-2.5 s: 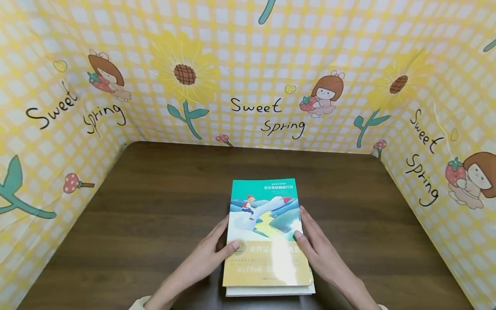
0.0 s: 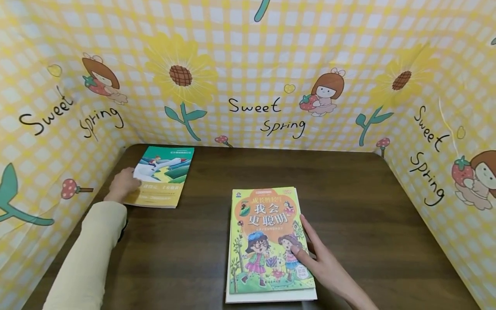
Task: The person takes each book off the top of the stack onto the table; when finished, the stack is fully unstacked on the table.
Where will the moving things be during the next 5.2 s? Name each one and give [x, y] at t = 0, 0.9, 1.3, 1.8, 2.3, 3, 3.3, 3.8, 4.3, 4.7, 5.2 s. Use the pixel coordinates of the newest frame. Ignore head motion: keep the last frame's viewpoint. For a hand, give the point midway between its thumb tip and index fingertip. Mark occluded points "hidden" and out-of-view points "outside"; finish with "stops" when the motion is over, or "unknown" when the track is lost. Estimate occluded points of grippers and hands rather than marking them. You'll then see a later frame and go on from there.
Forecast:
orange and green book with two cartoon girls: [269, 236] [269, 236] [269, 236] [269, 235] [262, 234] [260, 232] [252, 227] [227, 196] [209, 160] [205, 156] [208, 164]
left hand: [129, 176] [179, 182] [220, 227] [228, 239] [226, 239] [219, 235] [211, 230] [189, 199] [174, 164] [172, 157] [180, 162]
right hand: [286, 228] [287, 228] [287, 229] [286, 230] [284, 230] [288, 230] [287, 234] [288, 235] stops

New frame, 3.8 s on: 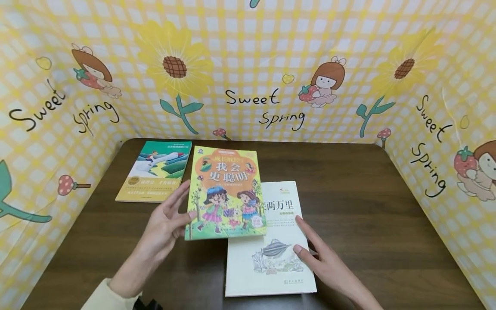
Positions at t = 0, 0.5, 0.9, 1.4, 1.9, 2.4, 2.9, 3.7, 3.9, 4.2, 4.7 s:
orange and green book with two cartoon girls: [225, 191] [206, 155] [202, 152] [206, 159] [210, 168] stops
left hand: [186, 195] [170, 159] [169, 152] [177, 157] [184, 166] [183, 172] [211, 193] [228, 237] [229, 237] [229, 238] [228, 231]
right hand: [286, 230] [286, 231] [286, 232] [286, 233] [285, 235] [284, 236] [285, 237] [284, 240] stops

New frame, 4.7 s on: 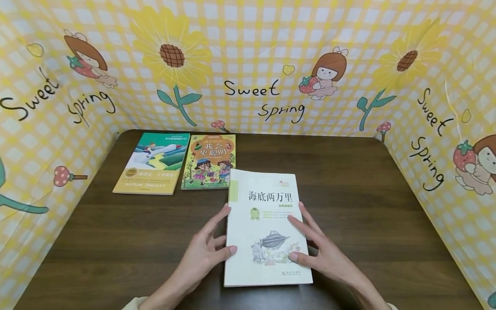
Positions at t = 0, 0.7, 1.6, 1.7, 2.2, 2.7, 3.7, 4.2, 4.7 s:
white book with submarine drawing: [266, 225] [261, 221] [246, 172] [247, 165] [264, 146] [264, 145] [267, 156] stops
left hand: [227, 225] [220, 220] [206, 173] [208, 166] [227, 145] [233, 140] [238, 155] [241, 155] [252, 154]

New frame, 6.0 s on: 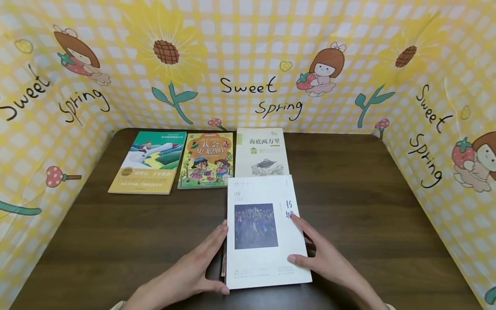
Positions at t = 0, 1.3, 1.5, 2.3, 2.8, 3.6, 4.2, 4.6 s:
white magazine with dark square picture: [265, 227] [289, 225] [296, 211] [322, 154] [316, 156] [311, 161] [307, 156] [307, 156]
right hand: [281, 233] [312, 217] [320, 206] [339, 153] [331, 152] [324, 161] [309, 169] [286, 196]

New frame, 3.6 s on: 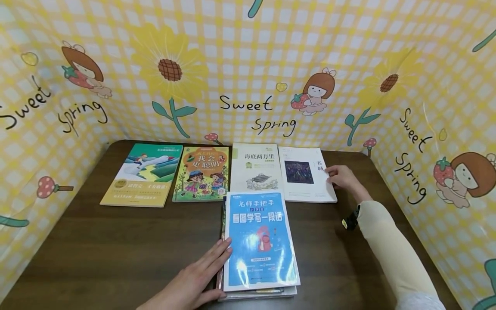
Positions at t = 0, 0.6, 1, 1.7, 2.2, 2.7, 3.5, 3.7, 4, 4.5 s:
light blue book with white border: [259, 239] [259, 239] [259, 239] [260, 238] [272, 242] [331, 195] [357, 165] [354, 168] [351, 172] [348, 174]
right hand: [316, 175] [303, 182] [281, 208] [271, 236] [288, 229] [344, 189] [366, 162] [363, 167] [360, 171] [357, 179]

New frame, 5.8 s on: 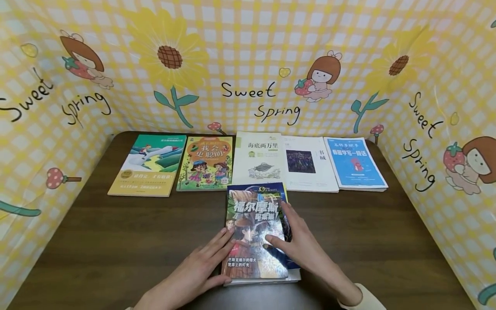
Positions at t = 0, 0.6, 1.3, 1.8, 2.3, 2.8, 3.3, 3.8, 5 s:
Sherlock Holmes cartoon book: [256, 232] [261, 229] [271, 231] [280, 233] [299, 227] [328, 214] [352, 212] [371, 219] [381, 222]
right hand: [266, 216] [270, 219] [282, 219] [292, 219] [311, 214] [343, 207] [366, 207] [384, 212] [390, 221]

